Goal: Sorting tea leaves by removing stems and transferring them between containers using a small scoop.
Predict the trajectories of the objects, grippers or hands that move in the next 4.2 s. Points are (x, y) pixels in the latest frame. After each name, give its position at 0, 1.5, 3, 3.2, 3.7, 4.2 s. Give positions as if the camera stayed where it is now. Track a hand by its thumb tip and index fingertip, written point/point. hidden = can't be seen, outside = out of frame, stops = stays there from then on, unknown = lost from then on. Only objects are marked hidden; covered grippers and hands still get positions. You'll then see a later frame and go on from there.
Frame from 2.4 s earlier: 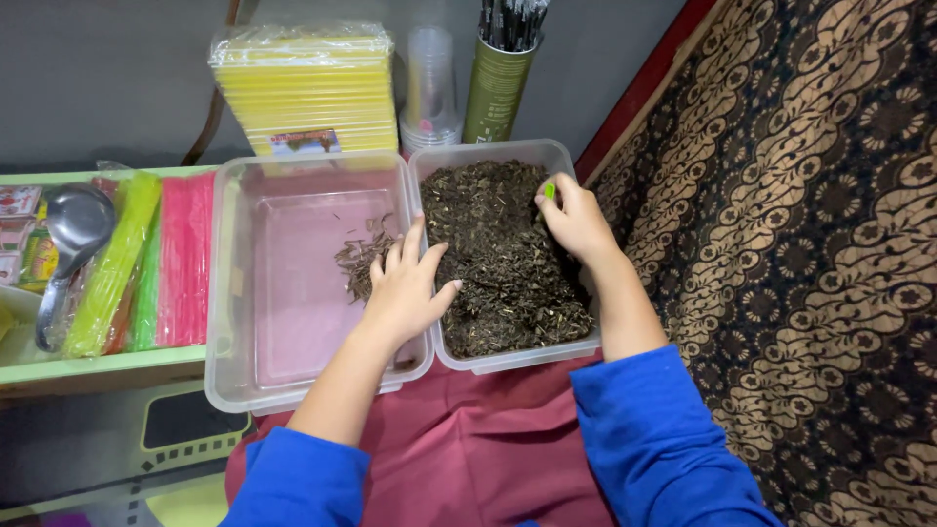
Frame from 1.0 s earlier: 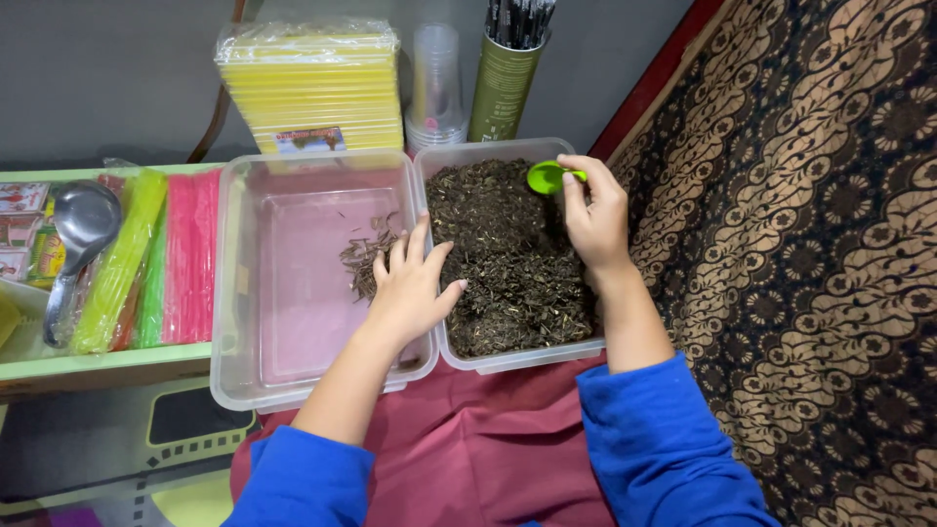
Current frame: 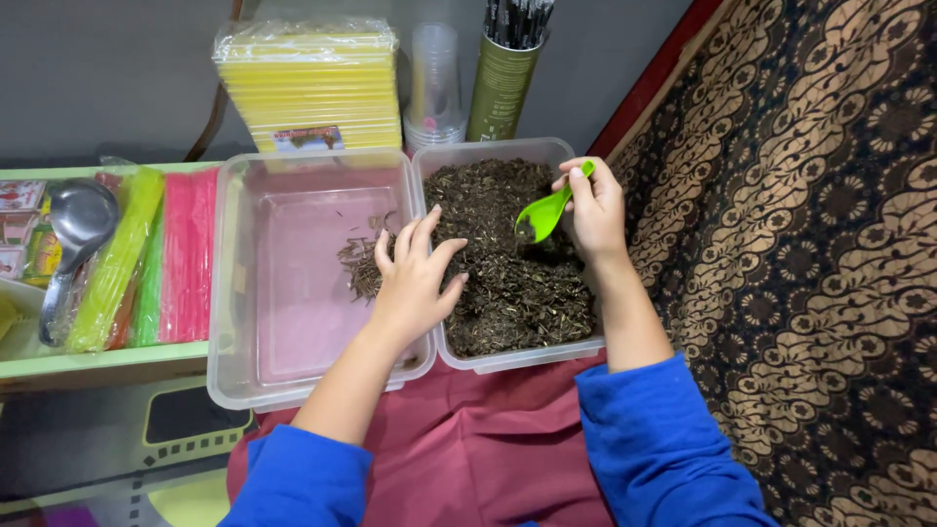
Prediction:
small green plastic scoop: (550, 206) (525, 223) (484, 227) (467, 242) (474, 242) (476, 241)
left hand: (461, 280)/(461, 245) (464, 284)/(472, 258) (389, 232)/(354, 218) (392, 230)/(356, 214) (436, 251)/(434, 253) (453, 274)/(449, 277)
right hand: (576, 171)/(561, 168) (549, 186)/(535, 188) (512, 216)/(496, 213) (486, 233)/(470, 233) (492, 222)/(477, 218) (494, 220)/(482, 217)

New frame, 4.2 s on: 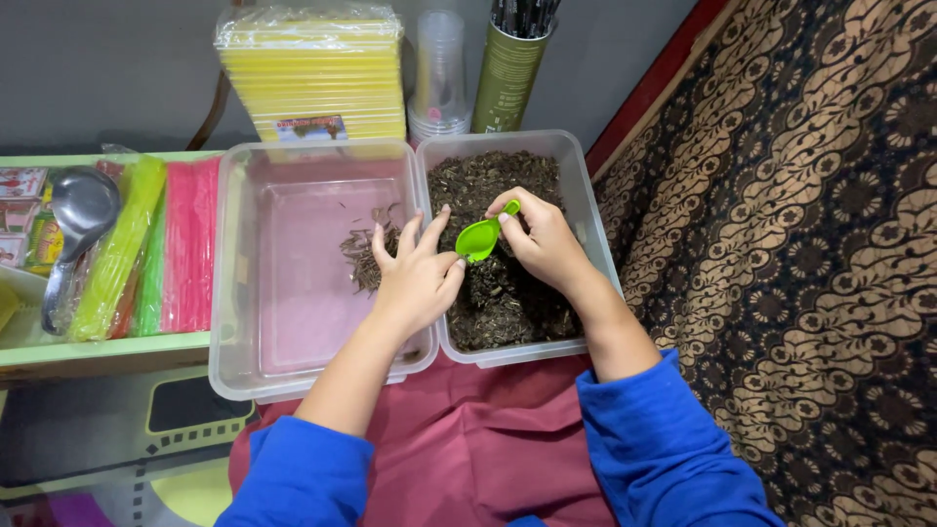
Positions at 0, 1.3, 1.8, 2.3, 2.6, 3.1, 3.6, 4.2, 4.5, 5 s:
small green plastic scoop: (485, 234) (484, 230) (492, 226) (489, 229) (489, 231) (494, 197) (495, 265) (488, 260) (487, 256) (498, 240)
left hand: (460, 267)/(456, 270) (443, 266)/(445, 263) (448, 258)/(443, 259) (452, 253)/(438, 261) (455, 260)/(440, 269) (410, 235)/(404, 235) (397, 236)/(380, 217) (440, 255)/(436, 245) (457, 290)/(458, 284) (458, 282)/(467, 274)
right hand: (502, 213)/(490, 210) (508, 204)/(496, 202) (521, 192)/(511, 190) (517, 196)/(509, 194) (514, 200)/(504, 198) (514, 204)/(504, 210) (487, 243)/(486, 236) (486, 229)/(485, 225) (489, 223)/(487, 219) (511, 202)/(504, 203)

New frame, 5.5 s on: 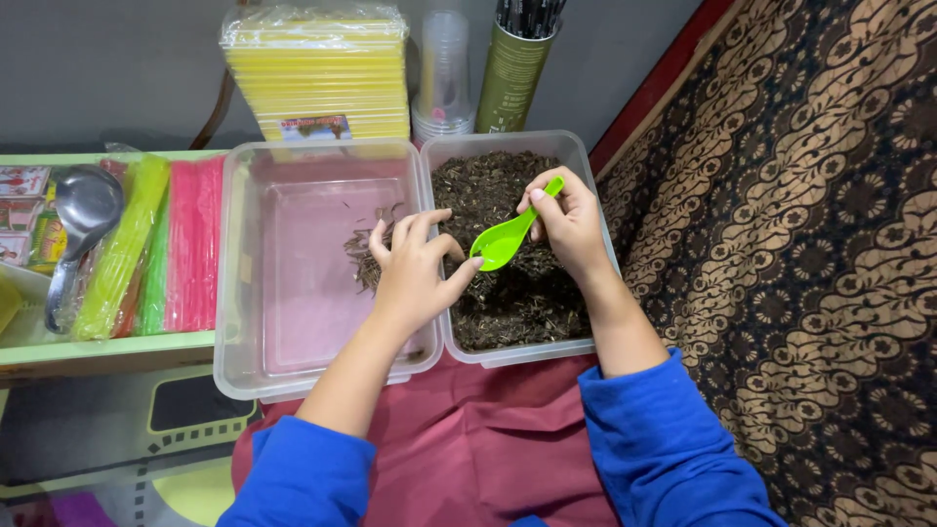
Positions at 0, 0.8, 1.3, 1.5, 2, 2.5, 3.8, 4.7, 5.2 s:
small green plastic scoop: (512, 230) (505, 251) (486, 261) (501, 249) (503, 260) (497, 269) (492, 257) (506, 226) (509, 217)
left hand: (474, 263)/(456, 262) (407, 231)/(390, 242) (402, 228)/(386, 227) (403, 228)/(390, 225) (405, 229)/(393, 223) (406, 230)/(394, 224) (409, 229)/(397, 223) (462, 252)/(450, 266) (398, 223)/(370, 228)
right hand: (534, 190)/(529, 190) (517, 233)/(507, 231) (494, 239)/(484, 235) (508, 228)/(498, 221) (506, 238)/(493, 236) (482, 251)/(484, 244) (496, 228)/(481, 222) (531, 197)/(520, 194) (525, 200)/(515, 186)

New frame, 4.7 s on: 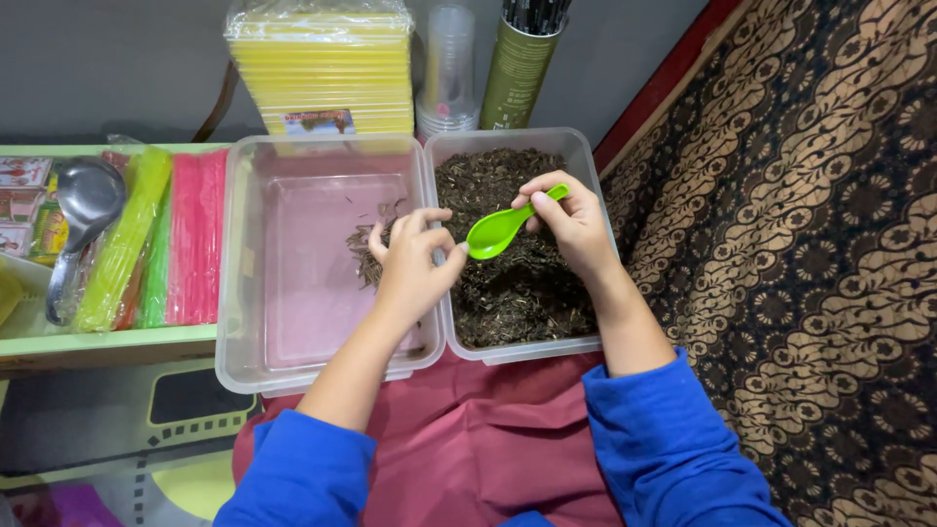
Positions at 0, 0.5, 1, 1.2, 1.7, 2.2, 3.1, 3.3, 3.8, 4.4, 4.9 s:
small green plastic scoop: (509, 222) (512, 213) (502, 253) (497, 253) (499, 250) (502, 243) (504, 243) (504, 244) (499, 249) (501, 226) (516, 217)
left hand: (465, 248)/(453, 262) (401, 218)/(373, 223) (406, 220)/(386, 216) (407, 221)/(387, 217) (416, 222)/(398, 216) (417, 221)/(404, 217) (465, 289)/(469, 280) (469, 293)/(467, 283) (472, 295)/(469, 285) (471, 271)/(468, 263) (454, 235)/(455, 221)
right hand: (535, 194)/(524, 191) (529, 196)/(519, 182) (501, 234)/(496, 224) (493, 236)/(488, 225) (496, 235)/(490, 227) (508, 217)/(499, 211) (511, 213)/(501, 209) (510, 214)/(501, 209) (504, 218)/(495, 214) (517, 224)/(503, 231) (534, 204)/(521, 200)

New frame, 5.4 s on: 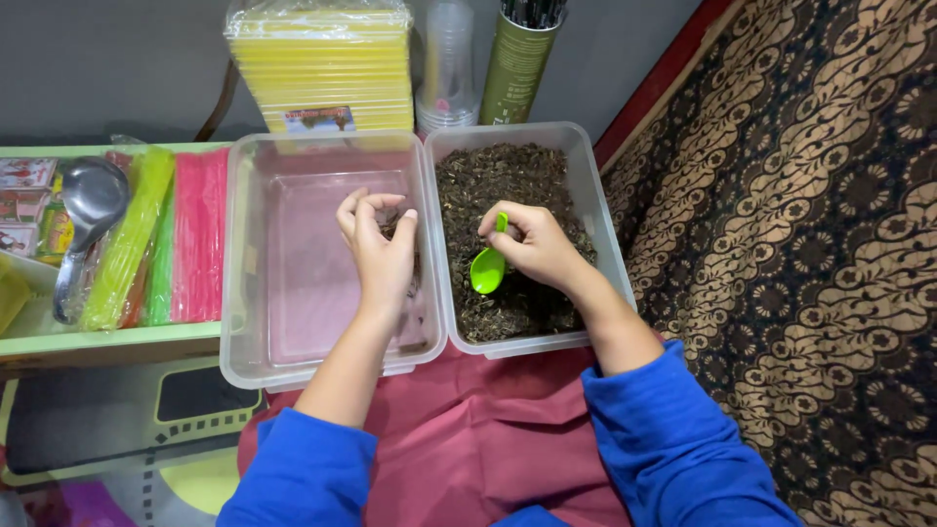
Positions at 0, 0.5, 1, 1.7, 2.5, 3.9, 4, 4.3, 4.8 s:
small green plastic scoop: (492, 259) (489, 261) (498, 252) (481, 248) (503, 246) (545, 152) (546, 154) (539, 164) (542, 198)
left hand: (413, 218)/(397, 208) (415, 217)/(402, 206) (474, 272)/(477, 262) (444, 228)/(441, 216) (448, 231)/(446, 220) (477, 255)/(478, 221) stops
right hand: (491, 236)/(480, 235) (487, 235)/(478, 236) (503, 220)/(493, 216) (483, 254)/(473, 256) (497, 243)/(489, 245) (564, 161)/(557, 151) (565, 162)/(558, 153) (560, 172)/(555, 164) (551, 171)/(547, 164)

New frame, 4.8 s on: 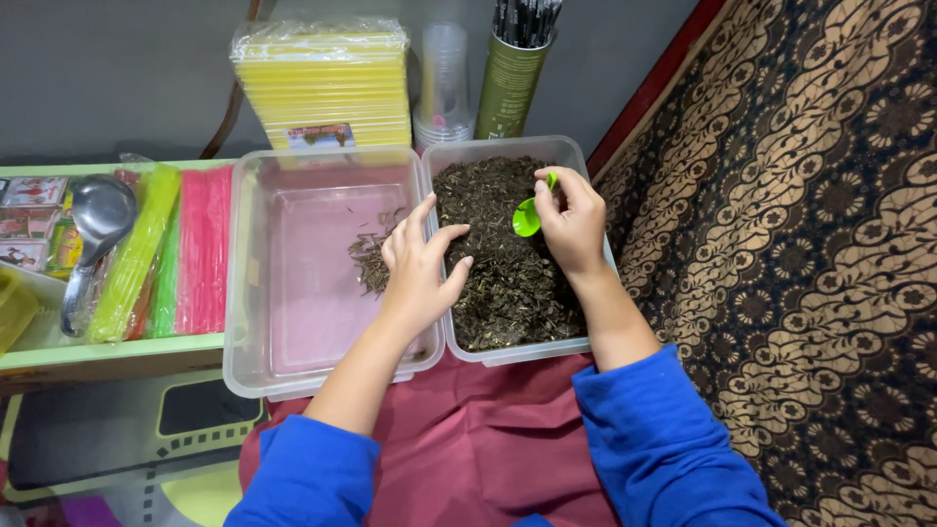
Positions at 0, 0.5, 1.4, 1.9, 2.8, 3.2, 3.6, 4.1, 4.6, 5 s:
small green plastic scoop: (533, 209) (529, 209) (509, 227) (523, 201) (533, 175) (535, 196) (532, 201) (528, 206) stops
left hand: (468, 264)/(465, 232) (467, 265)/(466, 233) (468, 273)/(474, 257) (470, 272)/(471, 271) (471, 278)/(472, 259) stops

